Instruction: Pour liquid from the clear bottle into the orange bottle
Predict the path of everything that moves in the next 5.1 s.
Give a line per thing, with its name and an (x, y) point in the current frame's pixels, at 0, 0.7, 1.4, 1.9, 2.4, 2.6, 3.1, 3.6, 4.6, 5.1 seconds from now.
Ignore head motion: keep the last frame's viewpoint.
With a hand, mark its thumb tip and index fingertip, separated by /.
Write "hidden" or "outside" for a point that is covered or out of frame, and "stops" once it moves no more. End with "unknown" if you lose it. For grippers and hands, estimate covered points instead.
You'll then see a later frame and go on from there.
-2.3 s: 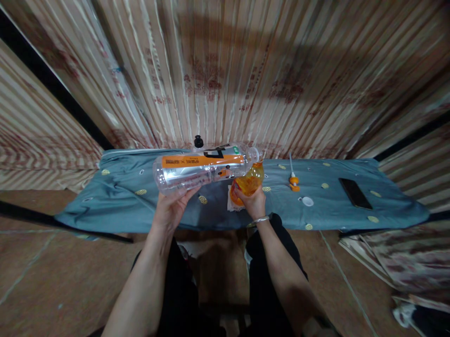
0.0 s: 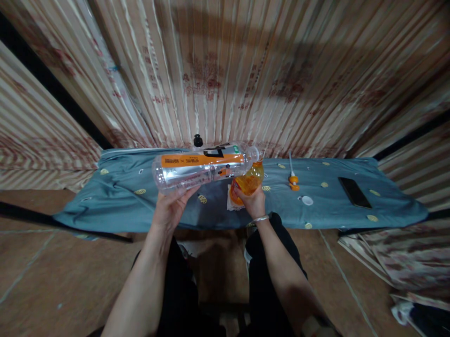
left hand: (189, 186)/(179, 163) (189, 186)/(180, 164) (188, 186)/(182, 169) (188, 186)/(182, 170) (187, 185)/(181, 165) (187, 185)/(180, 166) (187, 186)/(179, 171) (187, 186)/(179, 167) (187, 187)/(177, 168) (186, 188)/(179, 174)

